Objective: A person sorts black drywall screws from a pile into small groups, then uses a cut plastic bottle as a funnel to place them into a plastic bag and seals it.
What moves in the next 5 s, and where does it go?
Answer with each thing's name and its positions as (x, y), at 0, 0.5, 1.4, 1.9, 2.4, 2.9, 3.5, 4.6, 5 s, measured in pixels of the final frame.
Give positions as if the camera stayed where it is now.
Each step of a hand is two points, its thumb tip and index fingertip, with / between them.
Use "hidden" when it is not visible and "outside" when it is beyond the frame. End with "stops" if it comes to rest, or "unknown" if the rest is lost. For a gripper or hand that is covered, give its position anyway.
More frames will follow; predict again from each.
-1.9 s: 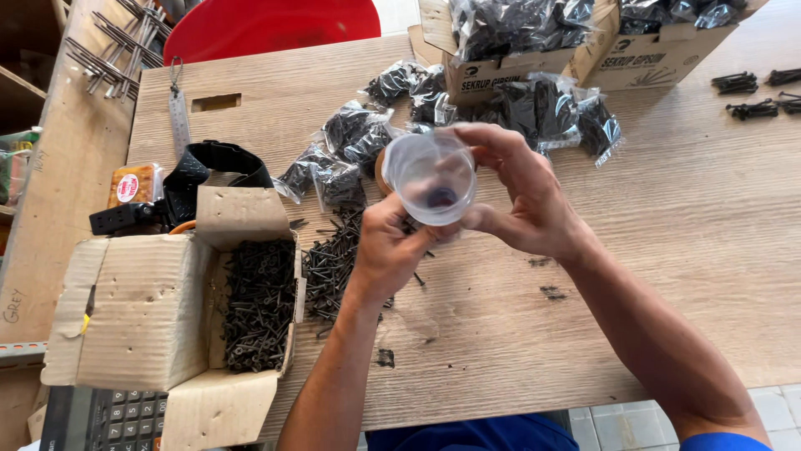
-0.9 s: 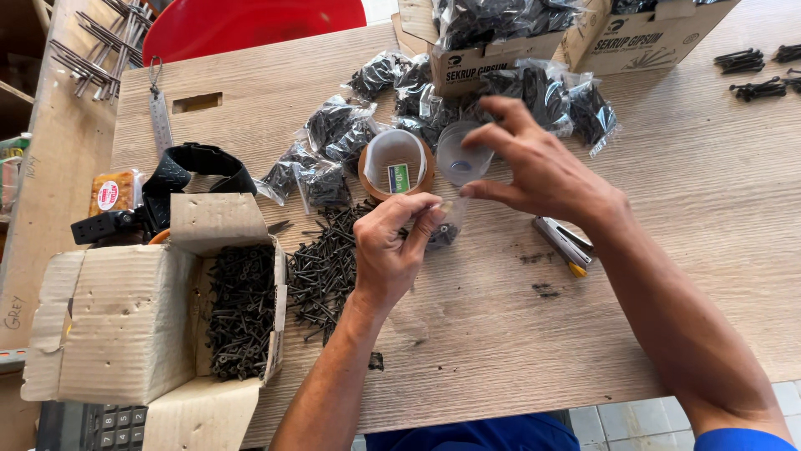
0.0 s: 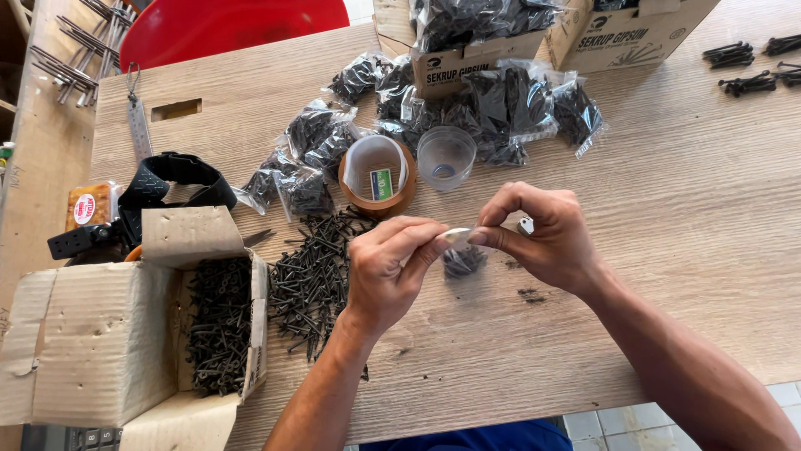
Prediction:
small plastic bag of screws: (462, 253) (453, 245) (451, 246) (452, 237) (446, 235) (453, 243) stops
left hand: (448, 236)/(451, 231) (434, 228)/(436, 229) (444, 221)/(448, 222) (434, 216)/(446, 220) (416, 215)/(416, 211) (443, 228)/(445, 223) (442, 220)/(445, 207) (454, 233)/(450, 234) (453, 231)/(449, 235)
right hand: (469, 234)/(488, 232) (467, 237)/(473, 233) (449, 242)/(451, 229) (467, 218)/(482, 194) (460, 230)/(457, 207) (463, 229)/(463, 219) (459, 224)/(455, 210) (453, 233)/(448, 211) (458, 229)/(455, 219)

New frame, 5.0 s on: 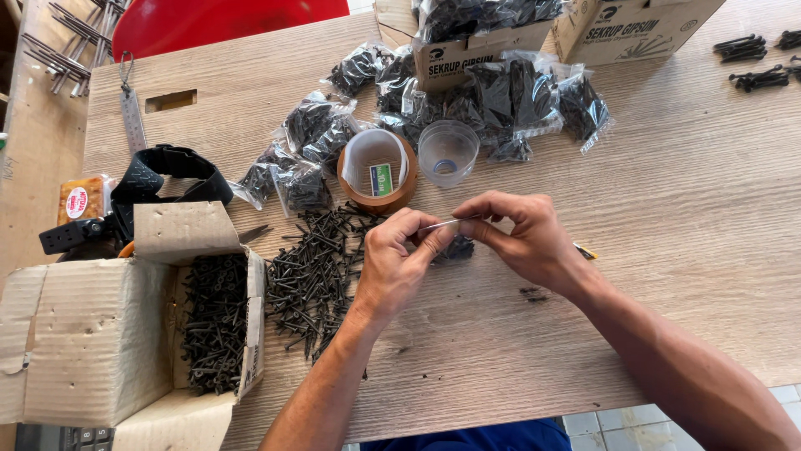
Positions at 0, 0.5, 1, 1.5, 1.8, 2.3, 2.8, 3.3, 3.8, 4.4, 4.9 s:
silver and yellow stapler: (582, 252) (582, 252) (582, 252) (582, 252) (582, 252) (582, 252) (549, 249) (520, 246) (483, 208) (484, 209) (483, 215)
left hand: (452, 228)/(448, 232) (441, 215)/(442, 223) (427, 210)/(422, 204) (426, 206)/(412, 196) (421, 209)/(407, 199) (443, 220)/(443, 220) (447, 218)/(448, 216) (441, 221)/(443, 218) (448, 222)/(450, 219) (451, 225)/(453, 217) (475, 251)/(457, 234)
right hand: (457, 227)/(454, 217) (469, 209)/(464, 201) (462, 225)/(462, 226) (456, 236)/(453, 214) (457, 228)/(447, 217) (462, 217)/(457, 214) (466, 220)/(464, 215) (524, 261)/(522, 243) (475, 230)/(472, 190) (469, 227)/(473, 216) (469, 232)/(474, 225)

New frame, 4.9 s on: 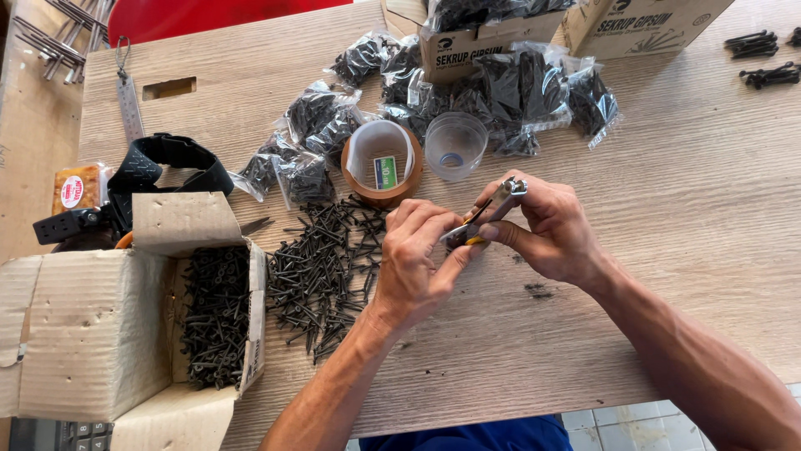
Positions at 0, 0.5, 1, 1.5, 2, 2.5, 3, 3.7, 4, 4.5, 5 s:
small plastic bag of screws: (456, 237) (466, 235) (462, 233) (498, 213) (486, 218) (473, 232) (471, 236) (463, 228) (508, 124) (515, 78) (508, 71)
silver and yellow stapler: (496, 209) (532, 161) (513, 220) stops
left hand: (481, 247)/(462, 228) (476, 235)/(466, 219) (455, 217)/(457, 213) (397, 191)/(428, 180) (491, 257)/(484, 214) (489, 260)/(479, 227) (494, 262)/(481, 238) (479, 251)/(458, 222) (462, 228)/(421, 171) (421, 201)/(403, 176) (369, 182)/(363, 166)
right hand: (476, 227)/(481, 220) (516, 181)/(515, 138) (507, 200)/(488, 178) (512, 246)/(495, 173) (491, 240)/(492, 186) (483, 228)/(483, 194) (485, 236)/(483, 180) (471, 250)/(464, 207) (521, 161)/(561, 141) (506, 92)/(517, 79) (525, 86)/(527, 58)

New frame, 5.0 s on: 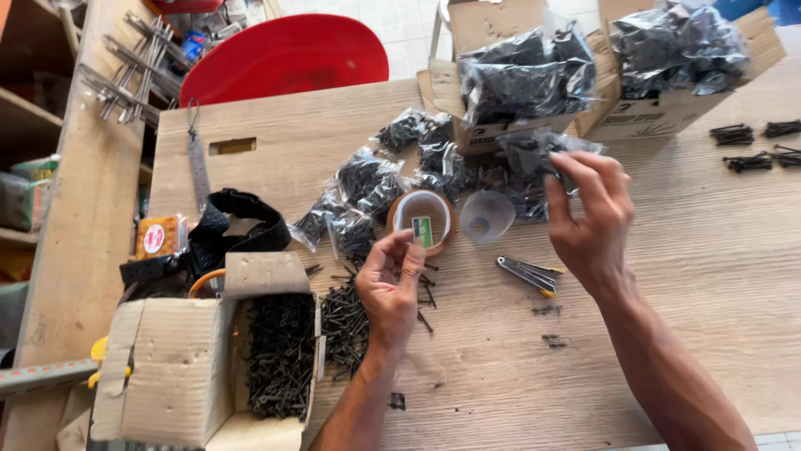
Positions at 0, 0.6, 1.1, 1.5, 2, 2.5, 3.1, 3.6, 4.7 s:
pile of loose black screws: (350, 318) (378, 308) (354, 307) (365, 314) (366, 314) (373, 314) stops
left hand: (418, 246)/(411, 231) (326, 245)/(330, 233) (443, 291)/(439, 273) (475, 359)/(461, 293) (490, 369)/(477, 295) (495, 323)/(494, 319) (493, 328)/(490, 319) (503, 336)/(496, 317) (509, 342)/(517, 326)
right hand: (548, 175)/(551, 157) (384, 346)/(366, 299) (451, 340)/(438, 299) (495, 331)/(486, 312) (509, 325)/(507, 299) (520, 330)/(520, 303) (528, 327)/(537, 328) (529, 329)/(525, 321) (537, 330)/(540, 316)

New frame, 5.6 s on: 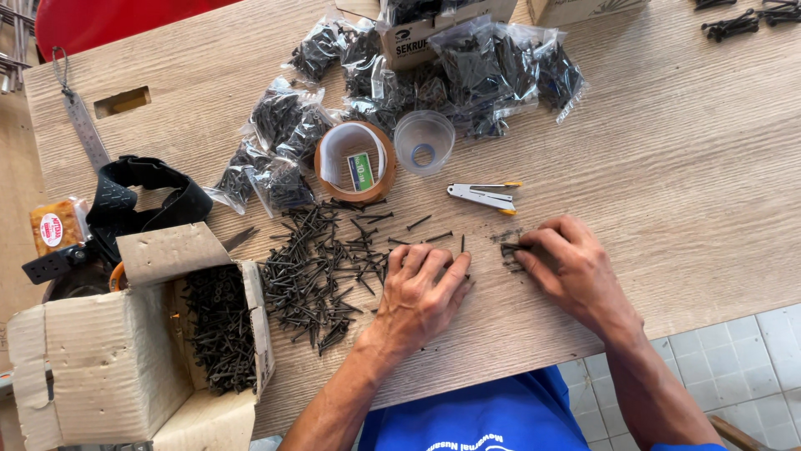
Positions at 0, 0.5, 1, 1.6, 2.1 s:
pile of loose black screws: (320, 268) (309, 269) (302, 269) stops
left hand: (466, 281)/(468, 257) (424, 277)/(424, 254) (410, 274)/(410, 262) (398, 264)/(415, 246) (392, 261)/(412, 253)
right hand: (520, 254)/(521, 242) (483, 269)/(483, 251) (456, 273)/(466, 268) (444, 274)/(448, 268) (444, 274)/(437, 238)

